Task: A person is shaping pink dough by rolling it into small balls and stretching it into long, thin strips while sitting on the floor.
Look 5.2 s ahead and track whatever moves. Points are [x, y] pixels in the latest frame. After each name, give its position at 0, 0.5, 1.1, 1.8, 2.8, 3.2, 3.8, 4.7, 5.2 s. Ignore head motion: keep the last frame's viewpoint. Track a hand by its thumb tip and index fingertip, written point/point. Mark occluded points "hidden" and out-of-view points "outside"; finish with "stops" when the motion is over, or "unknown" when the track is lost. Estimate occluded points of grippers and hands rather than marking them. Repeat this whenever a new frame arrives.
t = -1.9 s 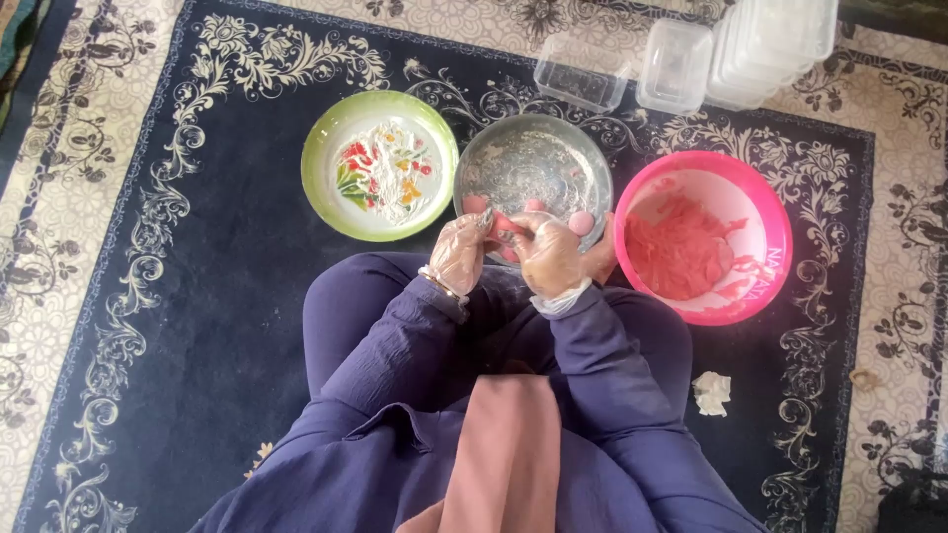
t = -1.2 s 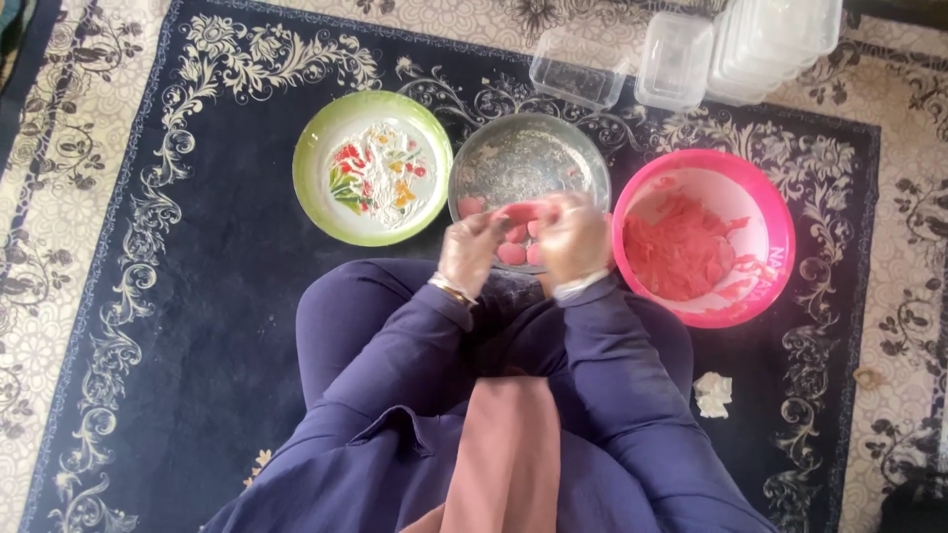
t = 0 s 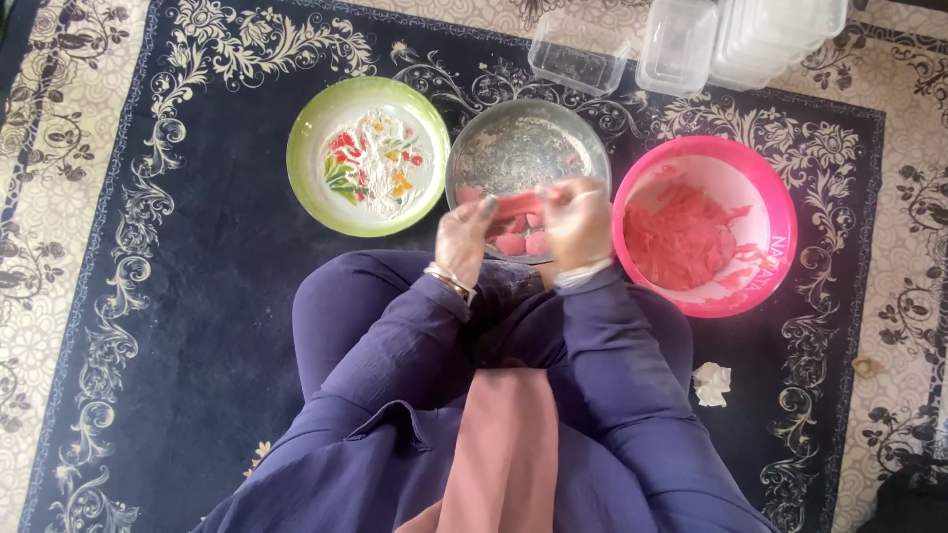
small pink dough ball: [517, 204] [493, 209] [506, 220] [514, 203] [492, 194] [497, 220] [511, 222] [515, 199] [491, 206]
left hand: [496, 196]/[499, 203] [504, 211]/[500, 208] [487, 201]/[510, 217] [504, 205]/[495, 220] [501, 205]/[496, 187] [502, 224]/[504, 215] [507, 207]/[502, 198] [482, 189]/[481, 201] [499, 204]/[491, 192]
right hand: [527, 190]/[539, 193] [522, 204]/[524, 179] [519, 203]/[510, 206] [516, 203]/[526, 202] [493, 228]/[495, 198] [501, 227]/[494, 208] [535, 213]/[518, 208] [540, 187]/[556, 183] [534, 202]/[525, 184]

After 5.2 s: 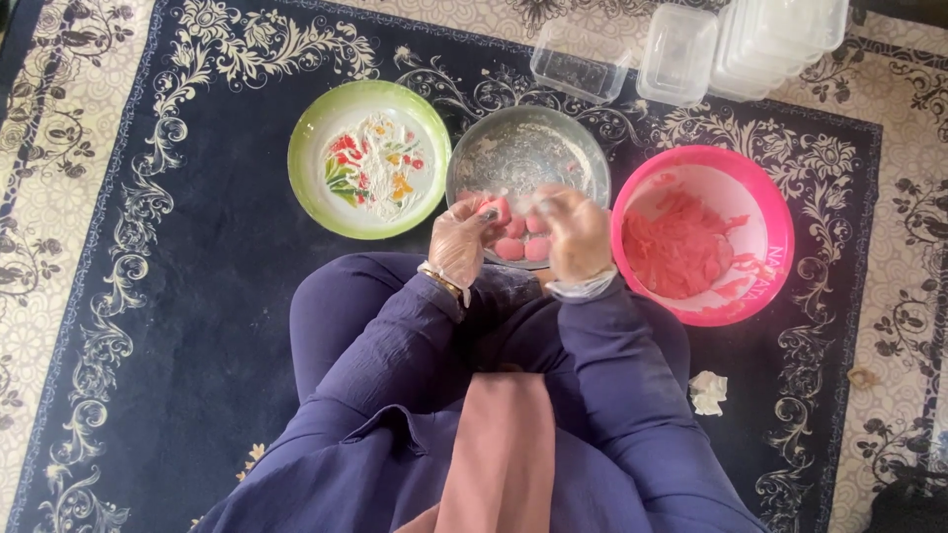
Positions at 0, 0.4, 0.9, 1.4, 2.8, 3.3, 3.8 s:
left hand: [501, 207]/[494, 195] [457, 256]/[470, 179] [433, 182]/[490, 165] [448, 243]/[463, 187] [401, 182]/[485, 161] [432, 179]/[496, 142] [412, 270]/[418, 205]
right hand: [537, 206]/[528, 188] [503, 250]/[502, 209] [433, 274]/[441, 215] [425, 296]/[442, 224] [444, 279]/[459, 202] [428, 318]/[424, 228] [431, 310]/[435, 211]

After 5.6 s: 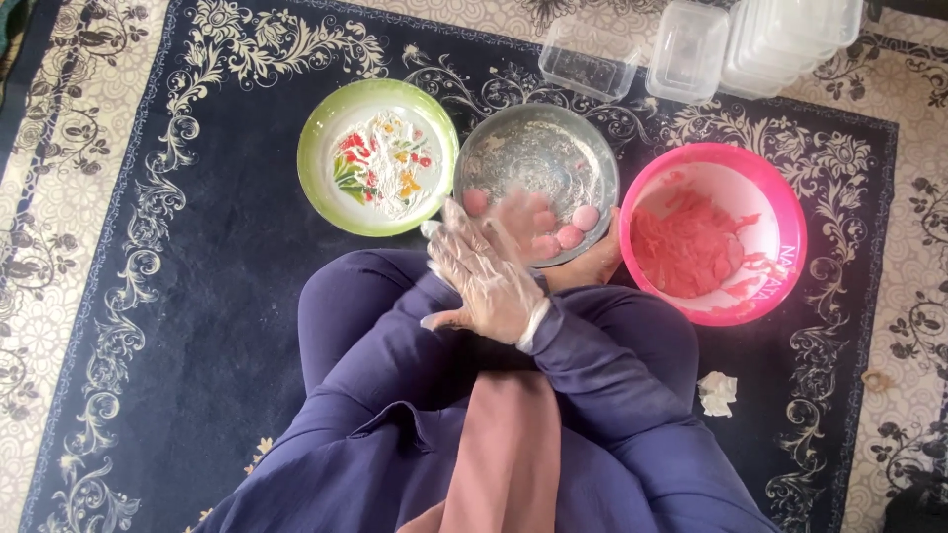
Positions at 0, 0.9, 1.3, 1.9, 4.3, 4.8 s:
small pink dough ball: hidden [537, 215] [557, 188] [562, 180] hidden hidden
left hand: [490, 225]/[487, 209] [458, 180]/[498, 176] [426, 125]/[407, 113] [428, 139]/[398, 101] [467, 171]/[507, 135] [446, 144]/[506, 133]
right hand: [438, 307]/[445, 225] [508, 223]/[513, 187] [555, 200]/[558, 162] [551, 183]/[554, 163] [515, 226]/[521, 175] [457, 234]/[459, 179]

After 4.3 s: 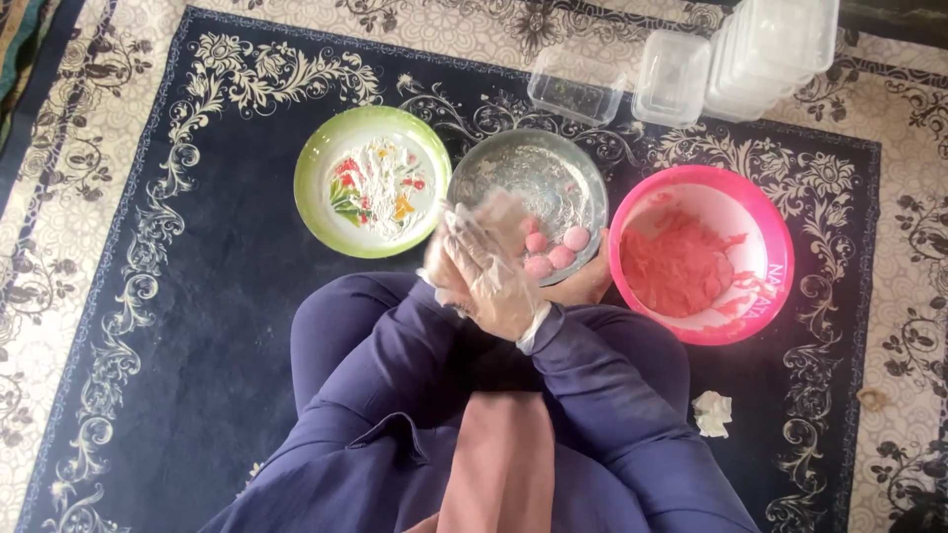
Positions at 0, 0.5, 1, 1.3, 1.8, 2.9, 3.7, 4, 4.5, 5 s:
small pink dough ball: hidden hidden hidden [502, 243] [498, 244] hidden hidden hidden [552, 231] [552, 231]
left hand: [457, 222]/[496, 185] [436, 197]/[495, 184] [426, 281]/[440, 219] [454, 197]/[516, 184] [479, 227]/[501, 208] [419, 282]/[451, 237] [434, 219]/[453, 214] [444, 218]/[457, 211] [449, 218]/[458, 213] [454, 219]/[461, 214]
right hand: [506, 274]/[511, 225] [446, 286]/[449, 232] [452, 273]/[465, 219] [469, 249]/[498, 199] [480, 241]/[495, 197] [499, 253]/[460, 226] [565, 215]/[560, 212] [551, 225]/[550, 226] [608, 189]/[606, 182] [665, 252]/[699, 243]

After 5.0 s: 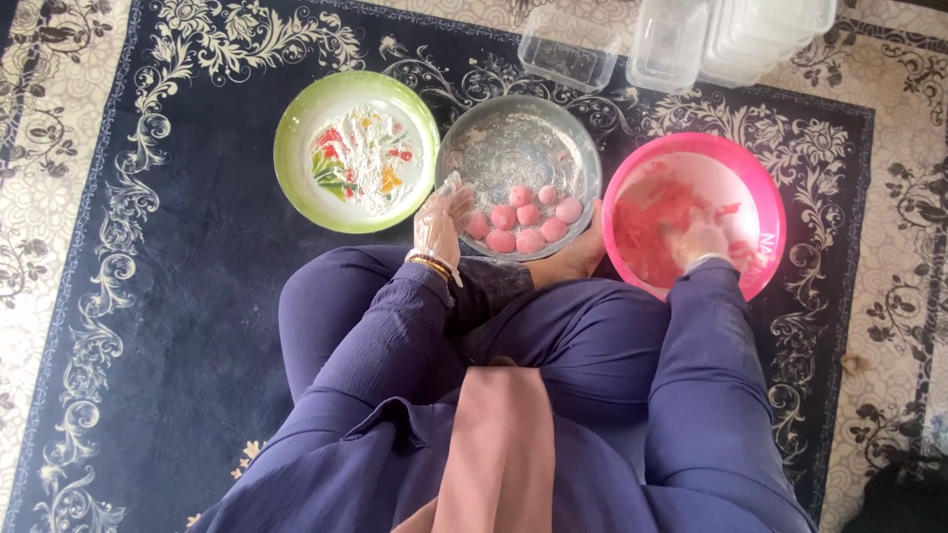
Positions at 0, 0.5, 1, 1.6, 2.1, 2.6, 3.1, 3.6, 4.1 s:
piece of pink dough: hidden hidden hidden hidden hidden hidden [640, 240] [653, 253] [687, 259]
left hand: [450, 184]/[457, 179] [462, 187]/[468, 181] [462, 188]/[467, 181] [463, 186]/[466, 181] [468, 187]/[474, 183] [473, 184]/[477, 181] [504, 210]/[511, 197] [665, 277]/[669, 243] [653, 266]/[636, 258]
right hand: [662, 218]/[695, 209] [674, 242]/[675, 240] [657, 269]/[655, 266] [645, 210]/[668, 205] [651, 241]/[652, 244] [650, 259]/[642, 242] [637, 251]/[643, 246] [654, 257]/[645, 255] [713, 261]/[697, 270]

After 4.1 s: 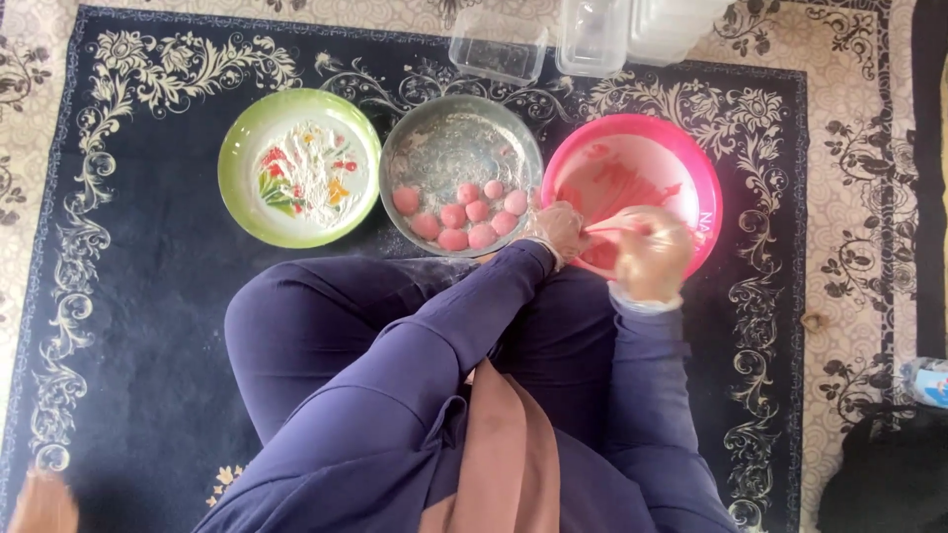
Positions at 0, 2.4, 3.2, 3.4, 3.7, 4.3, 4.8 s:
piece of pink dough: [612, 224] hidden [410, 198] [411, 197] [400, 205] [383, 197] [398, 182]
left hand: [592, 237]/[577, 231] [348, 248]/[367, 182] [420, 195]/[404, 204] [398, 174]/[394, 190] [423, 203]/[415, 201] [390, 190]/[390, 188] [384, 185]/[397, 166]
right hand: [618, 217]/[609, 229] [360, 256]/[362, 197] [422, 204]/[418, 196] [426, 199]/[424, 183] [410, 226]/[405, 193] [488, 184]/[516, 163] [621, 170]/[631, 172]

